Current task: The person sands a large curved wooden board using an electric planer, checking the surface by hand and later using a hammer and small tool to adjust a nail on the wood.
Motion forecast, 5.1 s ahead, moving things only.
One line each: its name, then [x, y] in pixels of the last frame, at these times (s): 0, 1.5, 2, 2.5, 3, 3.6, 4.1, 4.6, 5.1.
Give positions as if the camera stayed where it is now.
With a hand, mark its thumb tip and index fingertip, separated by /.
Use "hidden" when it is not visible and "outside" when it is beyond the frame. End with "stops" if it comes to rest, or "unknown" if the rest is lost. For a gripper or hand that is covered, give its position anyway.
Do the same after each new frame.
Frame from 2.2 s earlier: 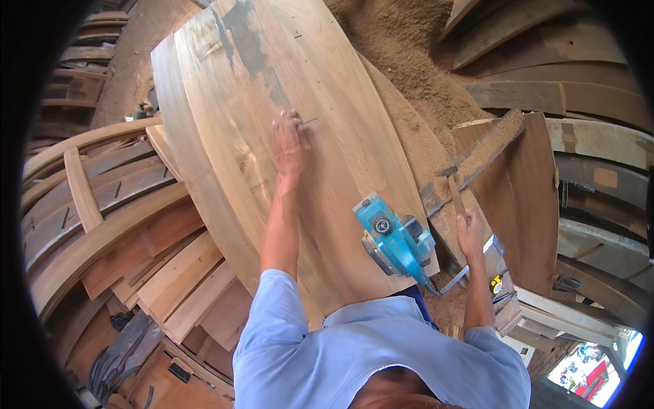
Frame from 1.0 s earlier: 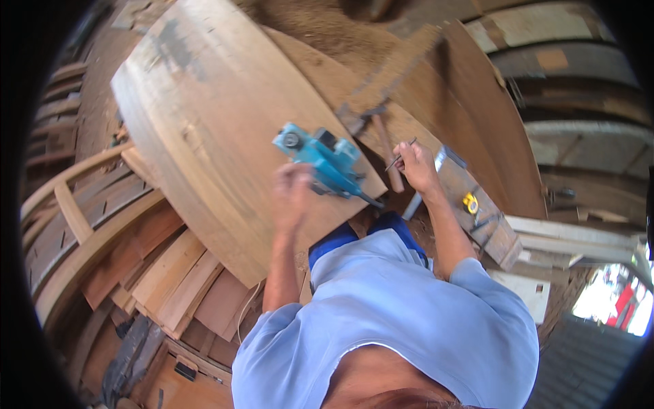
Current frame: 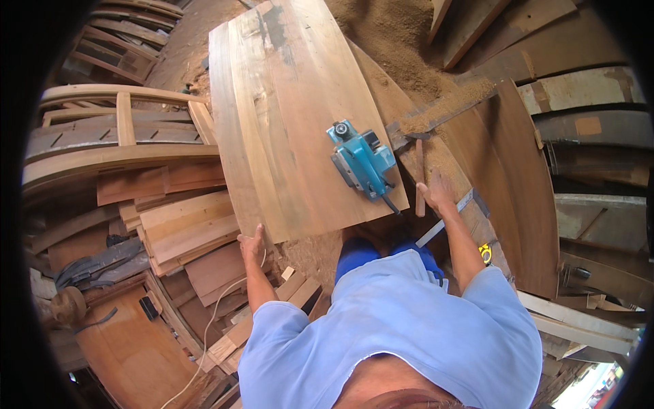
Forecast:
teal electric planer: [361, 161] [393, 178] [389, 216] [381, 221] [370, 200] [362, 183] [357, 164] [350, 149] [345, 139]
black planer power cord: [392, 207] [417, 237] hidden hidden hidden [399, 251] [394, 238] [390, 225] [391, 224]
left hand: [262, 227]/[242, 237] [273, 235]/[256, 241] [347, 256]/[339, 240] [386, 267]/[383, 257] [408, 269]/[409, 246] [394, 260]/[388, 256] [386, 248]/[380, 248] [387, 238]/[379, 239] [379, 246]/[373, 246]
right hand: [422, 186]/[433, 172] [397, 180]/[396, 177] [392, 222]/[393, 228] [382, 237]/[390, 235] [369, 211]/[378, 210] [356, 186]/[366, 188] [348, 161]/[358, 167] [341, 141]/[351, 151] [338, 126]/[350, 143]

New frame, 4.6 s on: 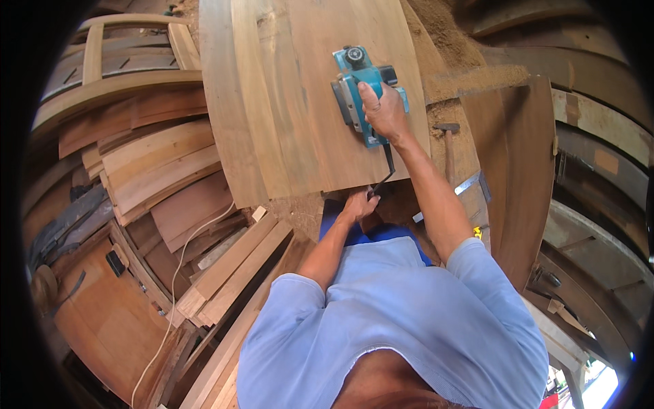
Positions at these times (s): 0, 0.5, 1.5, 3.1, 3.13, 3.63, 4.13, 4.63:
teal electric planer: [366, 95] [363, 83] [357, 48] [345, 9] [344, 9] outside outside outside
black planer power cord: [382, 182] [384, 181] [298, 162] [306, 135] [306, 135] [306, 135] [300, 125] [298, 85]
left hand: [379, 198]/[370, 197] [370, 204]/[361, 202] [216, 200]/[211, 207] [370, 107]/[349, 79] [369, 104]/[347, 76] [357, 95]/[333, 69] [195, 190]/[208, 168] [300, 85]/[299, 78]
right hand: [359, 84]/[365, 97] [360, 66]/[367, 88] [344, 27]/[353, 44] outside/[344, 10] outside/[343, 10] outside/[339, 2] outside outside

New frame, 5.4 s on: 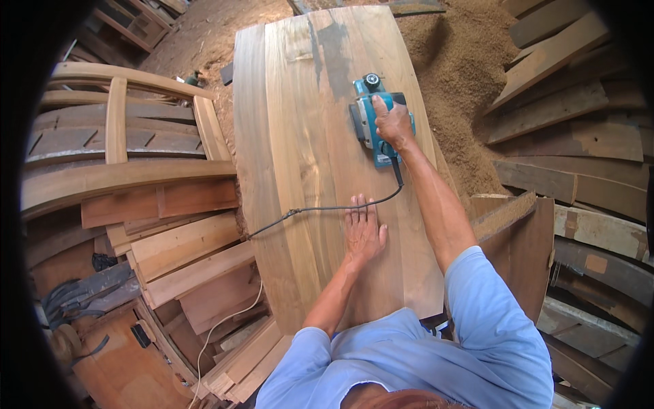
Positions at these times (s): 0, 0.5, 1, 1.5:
teal electric planer: [379, 119] [377, 111] [377, 102] [375, 88]
left hand: [384, 227]/[368, 198] [384, 211]/[366, 182] [385, 212]/[368, 185] [387, 207]/[369, 177]
right hand: [373, 96]/[377, 117] [373, 87]/[375, 113] [371, 76]/[376, 99] [369, 60]/[374, 83]

